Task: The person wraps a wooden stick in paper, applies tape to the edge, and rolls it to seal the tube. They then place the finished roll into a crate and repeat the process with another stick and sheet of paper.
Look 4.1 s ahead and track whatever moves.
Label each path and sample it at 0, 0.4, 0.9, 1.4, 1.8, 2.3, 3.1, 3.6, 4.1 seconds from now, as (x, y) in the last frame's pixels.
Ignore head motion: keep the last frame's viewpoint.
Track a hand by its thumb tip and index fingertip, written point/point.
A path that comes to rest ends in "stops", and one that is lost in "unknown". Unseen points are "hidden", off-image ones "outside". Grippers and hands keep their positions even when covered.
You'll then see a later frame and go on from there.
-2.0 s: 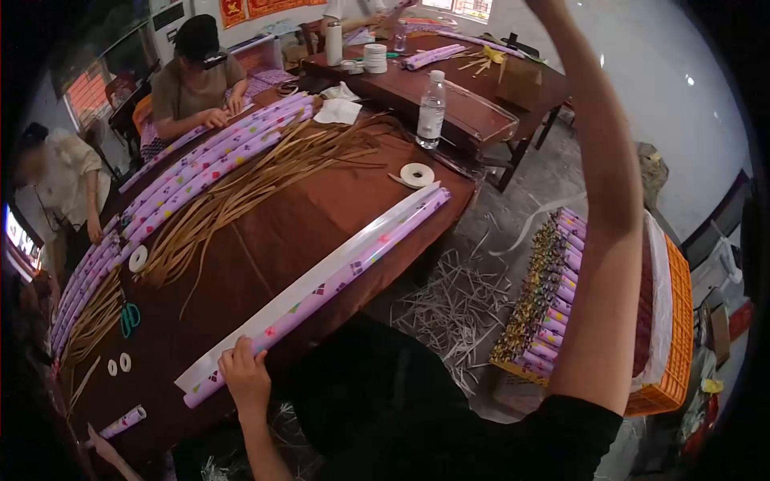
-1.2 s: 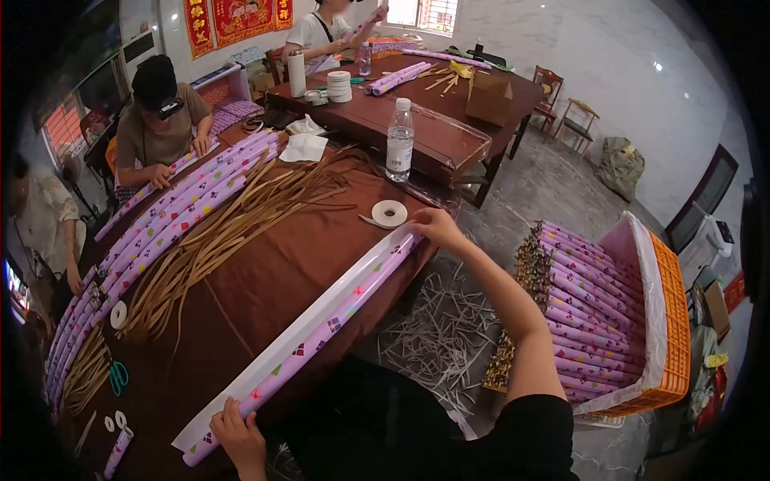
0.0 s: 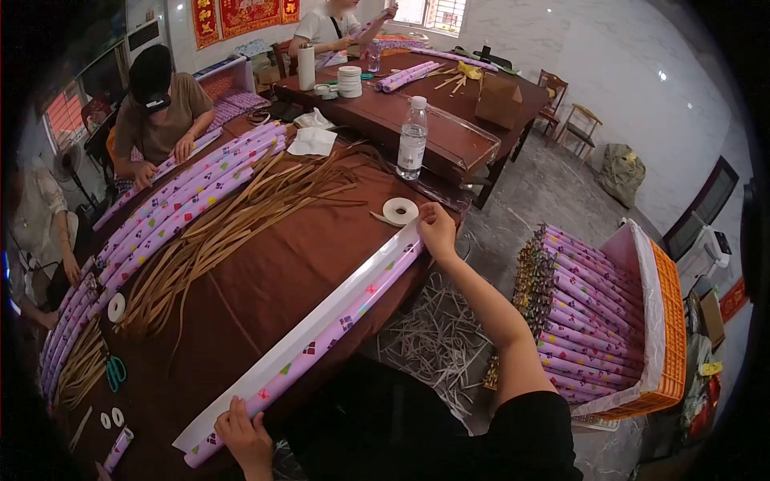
tube wrapped in purple patterned paper: (322, 333) (322, 333) (322, 333) (318, 347) (315, 352) (297, 365) (282, 375) stops
long thin brown strip: (205, 254) (205, 254) (205, 254) (205, 254) (205, 254) (205, 254) (247, 316) (279, 318) (346, 335)
left hand: (257, 415)/(240, 403) (258, 415)/(240, 403) (258, 415)/(240, 403) (260, 414)/(241, 403) (261, 415)/(238, 405) (261, 417)/(240, 407) (248, 416)/(221, 399) (228, 413)/(226, 399) (228, 415)/(229, 401)
right hand: (422, 220)/(423, 209) (420, 220)/(424, 207) (420, 219)/(422, 206) (417, 215)/(406, 206) (426, 217)/(407, 206) (404, 198)/(393, 189) (205, 372)/(189, 378) (252, 283)/(223, 281) (500, 271)/(463, 251)

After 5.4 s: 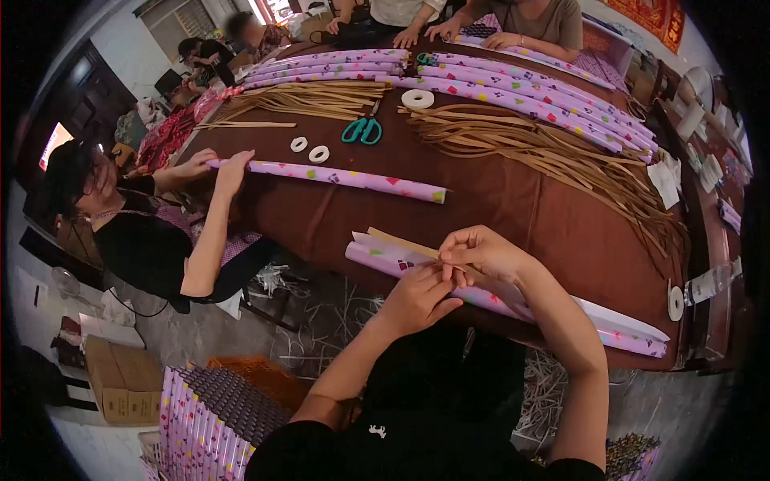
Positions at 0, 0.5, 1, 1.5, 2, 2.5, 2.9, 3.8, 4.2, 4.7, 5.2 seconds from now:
long thin brown strip: (484, 274) (472, 282) (460, 273) (465, 268) (471, 268) (473, 266) (473, 266) (474, 273) (482, 278) (503, 286) (506, 280)
left hand: (460, 304)/(455, 282) (364, 251)/(366, 241) (340, 237)/(338, 238) (353, 230)/(348, 233) (360, 227)/(351, 230) (361, 227)/(351, 229) (360, 227)/(351, 229) (422, 265)/(422, 253) stops
right hand: (443, 256)/(440, 263) (433, 266)/(431, 273) (436, 266)/(427, 256) (440, 259)/(435, 255) (441, 258)/(436, 254) (442, 258)/(436, 253) (440, 258)/(436, 252) (440, 258)/(437, 250) (466, 271)/(471, 253) (536, 292)/(550, 277) (539, 283)/(547, 267)

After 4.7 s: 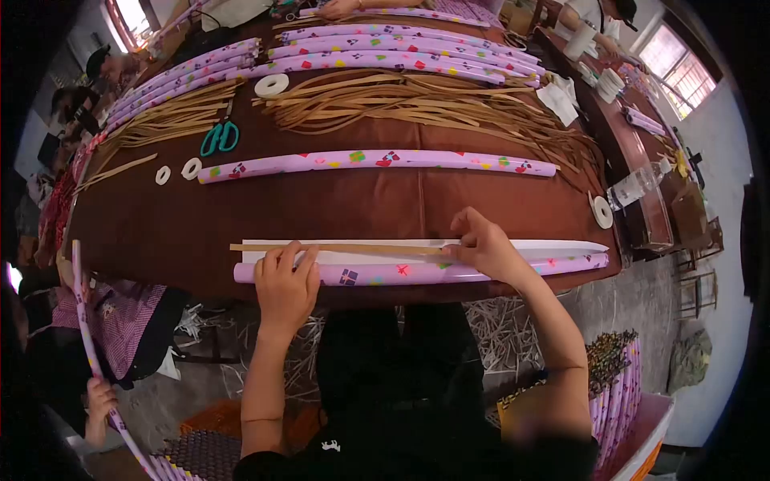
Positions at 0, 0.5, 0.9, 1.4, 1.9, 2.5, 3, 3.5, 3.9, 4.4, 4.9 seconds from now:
tube wrapped in purple patterned paper: (416, 271) (416, 269) (417, 270) (421, 271) (425, 271) (450, 268) (469, 267) (478, 264) stops
long thin brown strip: (411, 250) (410, 246) (407, 242) (414, 247) (421, 245) (446, 245) (470, 248) (472, 246) (467, 246) (466, 247) (483, 247)
left hand: (314, 268)/(313, 248) (317, 269)/(313, 249) (317, 270)/(312, 248) (317, 270)/(315, 249) (326, 269)/(317, 249) (436, 275)/(424, 249) stops
right hand: (448, 250)/(457, 231) (446, 246)/(450, 225) (433, 240)/(434, 220) (455, 247)/(467, 225) (453, 246)/(468, 224) (457, 246)/(474, 226) (612, 257)/(612, 261) (599, 246)/(601, 251) (592, 245)/(597, 249) (601, 244)/(609, 237) (495, 285)/(509, 255)

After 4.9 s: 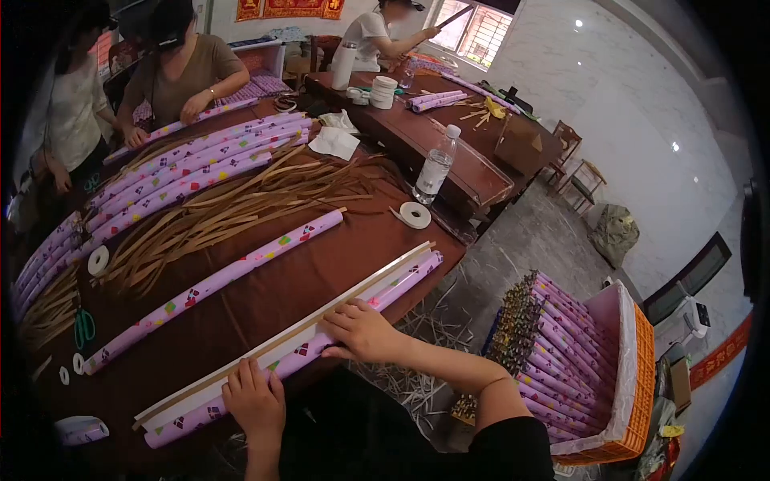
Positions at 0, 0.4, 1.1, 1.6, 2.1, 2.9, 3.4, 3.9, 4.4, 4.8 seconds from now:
tube wrapped in purple patterned paper: (303, 346) (305, 348) (294, 347) (291, 347) (283, 352) (234, 391) (241, 389) (261, 378) (311, 353) (307, 351)
long thin brown strip: (296, 329) (298, 329) (287, 333) (284, 331) (274, 336) (223, 380) hidden hidden hidden hidden
left hand: (270, 375)/(249, 360) (276, 379)/(251, 362) (251, 388)/(237, 368) (253, 388)/(238, 374) (255, 390)/(240, 375) (252, 395)/(240, 388) (263, 392)/(254, 370) (253, 394)/(252, 366) (246, 392)/(254, 369) (248, 390)/(253, 364)
right hand: (326, 354)/(323, 322) (330, 362)/(320, 335) (303, 359)/(293, 339) (298, 365)/(293, 340) (287, 338)/(281, 316) (292, 358)/(279, 353) (308, 357)/(278, 362) (306, 365)/(282, 354) (433, 267)/(436, 265) (431, 261)/(431, 270)

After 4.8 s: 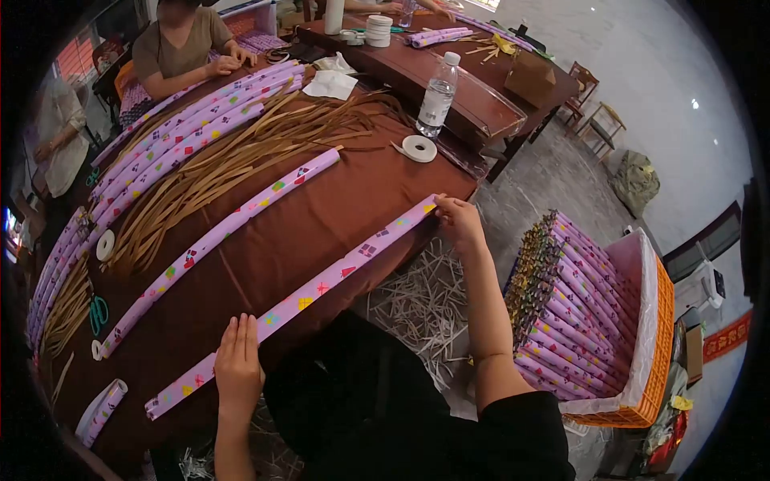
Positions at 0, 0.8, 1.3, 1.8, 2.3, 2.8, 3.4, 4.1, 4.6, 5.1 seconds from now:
tube wrapped in purple patterned paper: (304, 299) (304, 298) (307, 300) (308, 298) (304, 297) (282, 310) (280, 309) (293, 299) stops
left hand: (246, 346)/(249, 319) (243, 346)/(248, 316) (245, 347)/(249, 320) (245, 347)/(249, 319) (245, 346)/(248, 317) (246, 346)/(249, 316) (274, 311)/(243, 287) (290, 296)/(257, 272) stops
right hand: (437, 196)/(437, 205) (437, 200)/(444, 214) (432, 218)/(416, 245) (401, 229)/(401, 245) (414, 235)/(400, 242) (327, 301)/(301, 282) (320, 323)/(293, 294) (349, 281)/(350, 233) unknown

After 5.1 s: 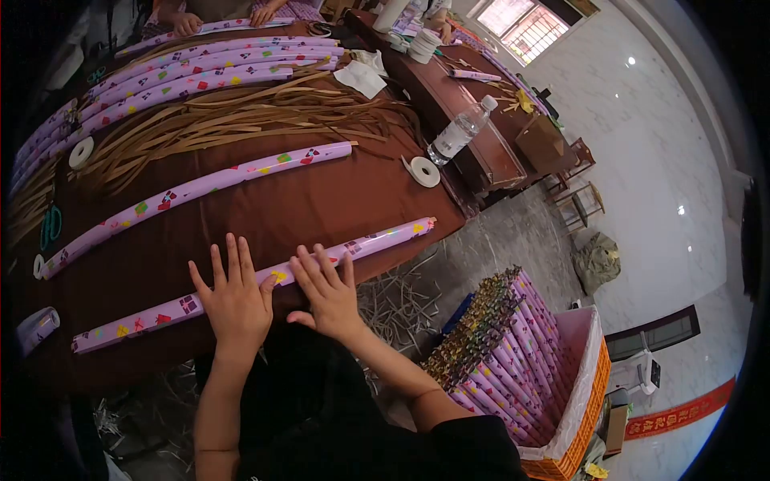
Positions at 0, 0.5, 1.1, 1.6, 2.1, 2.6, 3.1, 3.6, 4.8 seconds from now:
tube wrapped in purple patterned paper: (262, 281) (261, 281) (263, 281) (264, 279) (254, 284) (213, 295) (189, 308) (219, 292) (225, 291)
right hand: (286, 317)/(298, 257) (418, 238)/(437, 215) (430, 226)/(433, 221) (431, 224)/(434, 227) (345, 245)/(358, 220) (341, 242)/(348, 221) unknown

